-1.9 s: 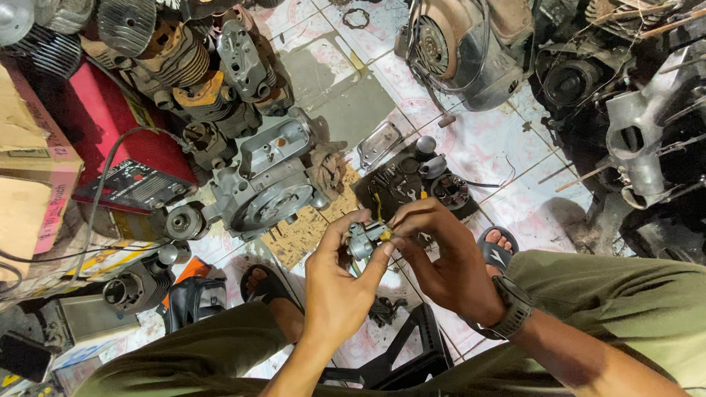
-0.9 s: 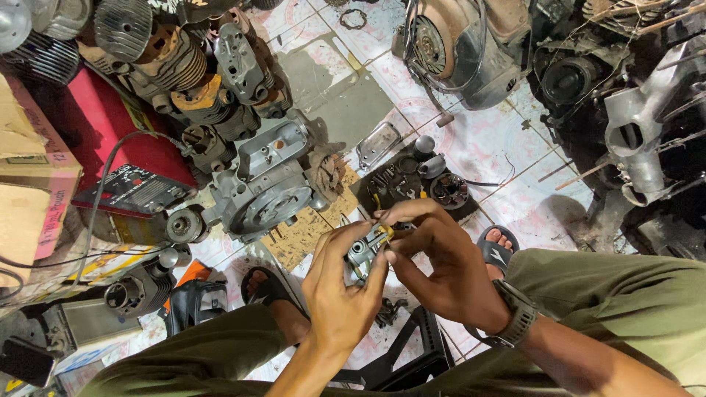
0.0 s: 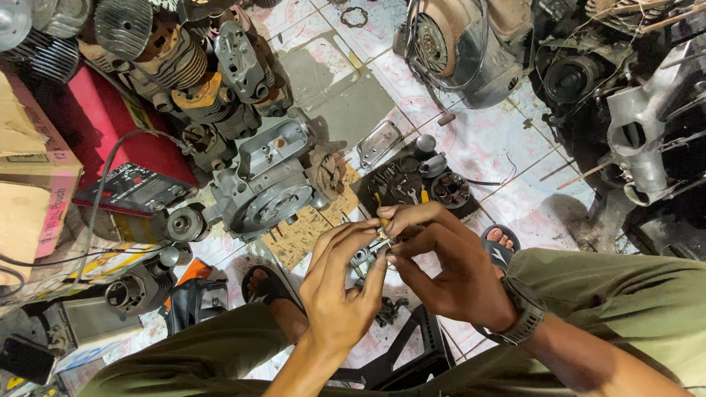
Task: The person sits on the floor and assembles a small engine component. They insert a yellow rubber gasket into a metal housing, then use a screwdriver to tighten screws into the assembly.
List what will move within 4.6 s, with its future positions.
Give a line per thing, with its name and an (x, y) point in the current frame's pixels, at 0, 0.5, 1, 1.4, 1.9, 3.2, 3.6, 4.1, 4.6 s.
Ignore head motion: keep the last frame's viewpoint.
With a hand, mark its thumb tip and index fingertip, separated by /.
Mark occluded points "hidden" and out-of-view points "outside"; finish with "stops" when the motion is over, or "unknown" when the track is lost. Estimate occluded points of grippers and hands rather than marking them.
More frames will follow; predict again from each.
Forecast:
small grey metal carburetor cover: (365, 255) (366, 254) (367, 251) (367, 255) (367, 257) (363, 266) (362, 269) stops
yellow plastic float: (386, 225) (393, 235) (394, 241) (395, 244) (398, 251) (393, 260) stops
left hand: (382, 250)/(374, 234) (381, 253)/(378, 231) (388, 260)/(376, 226) (390, 269)/(378, 236) (387, 277)/(377, 239) (385, 285)/(380, 249) (390, 278)/(378, 252) (389, 282)/(379, 262) (389, 290)/(377, 266)
right hand: (393, 257)/(404, 260) (397, 262)/(396, 234) (396, 261)/(394, 240) (398, 257)/(397, 239) (399, 264)/(397, 244) (402, 272)/(399, 258) (401, 278)/(399, 258) (403, 271)/(399, 256) (403, 278)/(399, 256)

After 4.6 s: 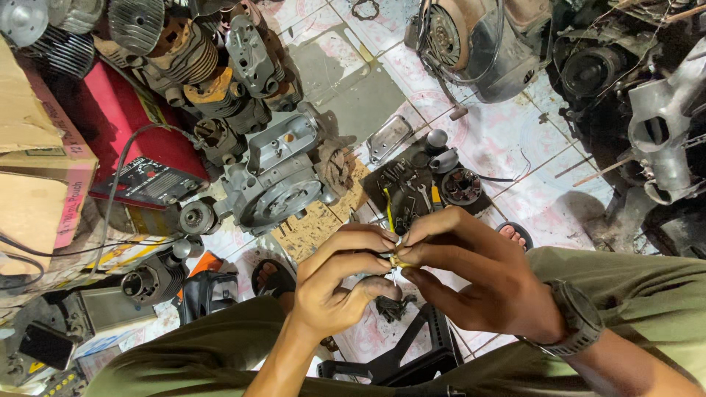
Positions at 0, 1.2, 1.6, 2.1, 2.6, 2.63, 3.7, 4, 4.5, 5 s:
small grey metal carburetor cover: (370, 271) (371, 271) (371, 271) (369, 266) (369, 261) (369, 261) (370, 260) (370, 260) (369, 250) (360, 238)
yellow plastic float: (402, 260) (401, 261) (400, 262) (406, 260) (403, 257) (403, 257) (405, 258) (406, 258) (405, 249) (394, 239)
left hand: (396, 288)/(384, 263) (397, 286)/(389, 254) (394, 286)/(390, 253) (394, 281)/(388, 250) (393, 273)/(387, 246) (393, 273)/(388, 247) (390, 271)/(386, 243) (389, 270)/(385, 243) (387, 258)/(382, 233) (369, 239)/(374, 224)
right hand: (410, 276)/(406, 253) (412, 277)/(405, 256) (412, 275)/(409, 258) (411, 278)/(408, 253) (411, 276)/(410, 254) (411, 276)/(410, 254) (410, 275)/(415, 258) (412, 277)/(415, 258) (403, 271)/(409, 243) (405, 242)/(396, 237)

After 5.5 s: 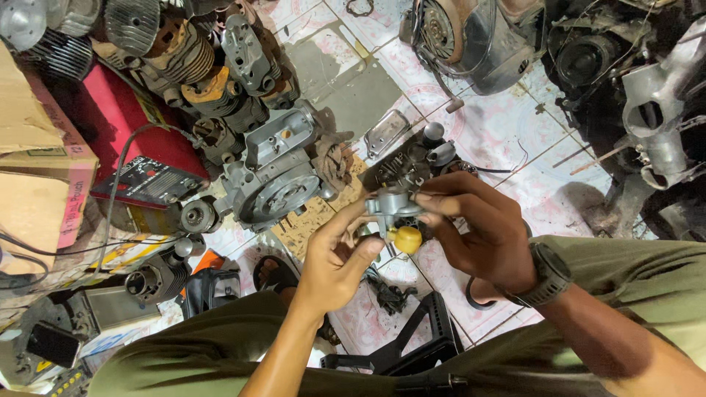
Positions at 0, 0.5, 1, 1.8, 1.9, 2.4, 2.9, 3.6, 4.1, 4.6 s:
small grey metal carburetor cover: (392, 206) (385, 204) (383, 202) (383, 202) (384, 202) (384, 203) (427, 188) (479, 170) (475, 166) (470, 141)
yellow plastic float: (407, 238) (395, 230) (394, 230) (396, 226) (397, 230) (397, 229) (431, 211) (462, 180) (461, 178) (453, 169)
grey metal carburetor body: hidden hidden (423, 225) (423, 225) (423, 225) (423, 225) (416, 220) (412, 217) (411, 216) (402, 209)
left hand: (382, 244)/(376, 201) (381, 234)/(367, 197) (376, 232)/(360, 199) (375, 231)/(361, 198) (375, 232)/(362, 198) (374, 231)/(364, 199) (420, 211)/(416, 170) (427, 240)/(393, 218) (424, 231)/(397, 214) (426, 226)/(365, 194)
right hand: (423, 211)/(422, 202) (421, 221)/(410, 197) (400, 239)/(403, 191) (406, 234)/(406, 191) (403, 238)/(405, 192) (405, 238)/(407, 194) (443, 192)/(429, 159) (488, 172)/(488, 154) (479, 172)/(482, 160) (479, 146)/(473, 132)

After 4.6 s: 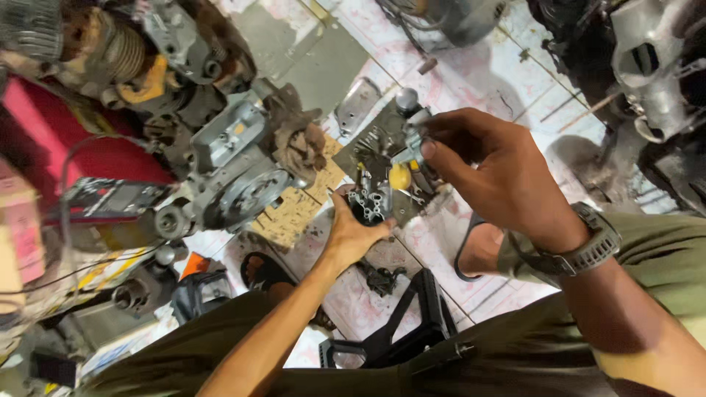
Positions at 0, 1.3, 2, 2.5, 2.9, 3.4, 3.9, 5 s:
small grey metal carburetor cover: (416, 141) (326, 179) (334, 181) (325, 196) (299, 212) (286, 224) (278, 229) (295, 227)
yellow plastic float: (400, 176) (318, 202) (330, 213) (309, 227) (286, 243) (271, 249) (268, 250) hidden
grey metal carburetor body: (368, 205) (280, 216) (305, 220) (283, 220) (278, 222) (285, 218) (268, 227) (293, 225)
left hand: (396, 221)/(330, 190) (246, 208)/(260, 192) (275, 211)/(305, 195) (264, 204)/(279, 208) (249, 207)/(283, 183) (246, 217)/(263, 200) (239, 222)/(270, 203) (255, 219)/(268, 201)
right hand: (425, 149)/(420, 128) (345, 174)/(322, 153) (351, 173)/(325, 156) (336, 196)/(324, 170) (314, 218)/(301, 188) (301, 232)/(286, 201) (295, 244)/(282, 209) (293, 248)/(274, 214)

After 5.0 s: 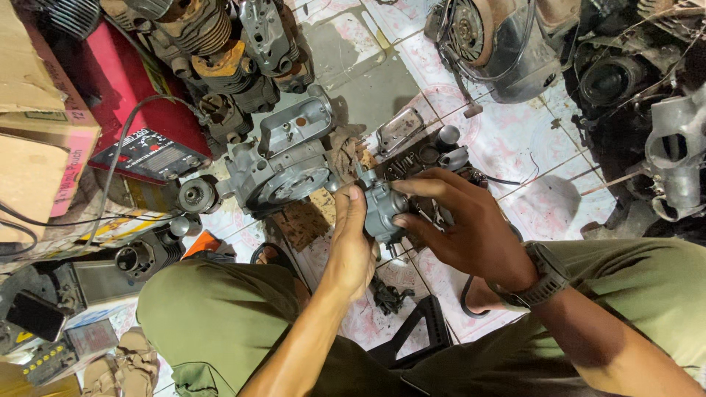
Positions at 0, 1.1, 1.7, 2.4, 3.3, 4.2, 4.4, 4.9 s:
small grey metal carburetor cover: (387, 207) (388, 227) (375, 223) (347, 208) (350, 180) (355, 214) (359, 219) (359, 230)
grey metal carburetor body: (377, 207) (393, 206) (392, 210) (364, 201) (370, 176) (375, 209) (378, 221) (373, 231)
left hand: (351, 192)/(341, 185) (412, 242)/(379, 194) (394, 242)/(371, 185) (345, 206)/(345, 197) (347, 175)/(364, 165) (352, 214)/(353, 205) (361, 212)/(344, 212) (364, 231)/(362, 223)
right hand: (398, 221)/(397, 185) (417, 230)/(409, 214) (439, 213)/(415, 203) (460, 147)/(454, 139) (430, 181)/(425, 179) (416, 162)/(414, 150) (398, 221)/(391, 212) (388, 246)/(374, 249)

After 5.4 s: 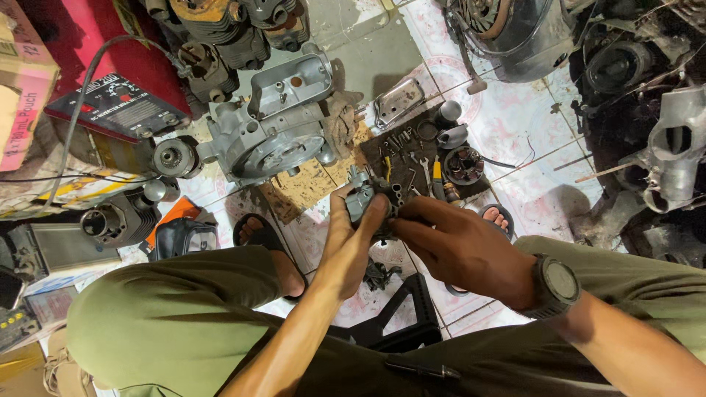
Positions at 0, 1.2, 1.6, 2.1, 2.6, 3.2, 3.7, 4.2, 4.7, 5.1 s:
small grey metal carburetor cover: (364, 203) (369, 199) (379, 193) (388, 189) (391, 187) (397, 184) (403, 183) (405, 186) (387, 183) (354, 191)
grey metal carburetor body: (379, 206) (385, 203) (397, 198) (406, 193) (409, 192) (410, 196) (407, 196) (407, 199) (397, 189) (371, 190)
left hand: (374, 209)/(364, 200) (393, 195)/(371, 186) (404, 189)/(380, 177) (416, 186)/(388, 173) (414, 178)/(394, 175) (393, 180)/(386, 174) (361, 174)/(351, 173) (364, 179)/(365, 176) (355, 166)/(372, 171) (330, 177)/(343, 180)
right hand: (406, 229)/(386, 230) (408, 224)/(409, 220) (406, 224)/(414, 216) (420, 220)/(428, 217) (429, 217)/(430, 210) (430, 213)/(430, 201) (426, 217)/(433, 207) (431, 214)/(434, 209) (437, 145)/(434, 147) (417, 174)/(422, 182)

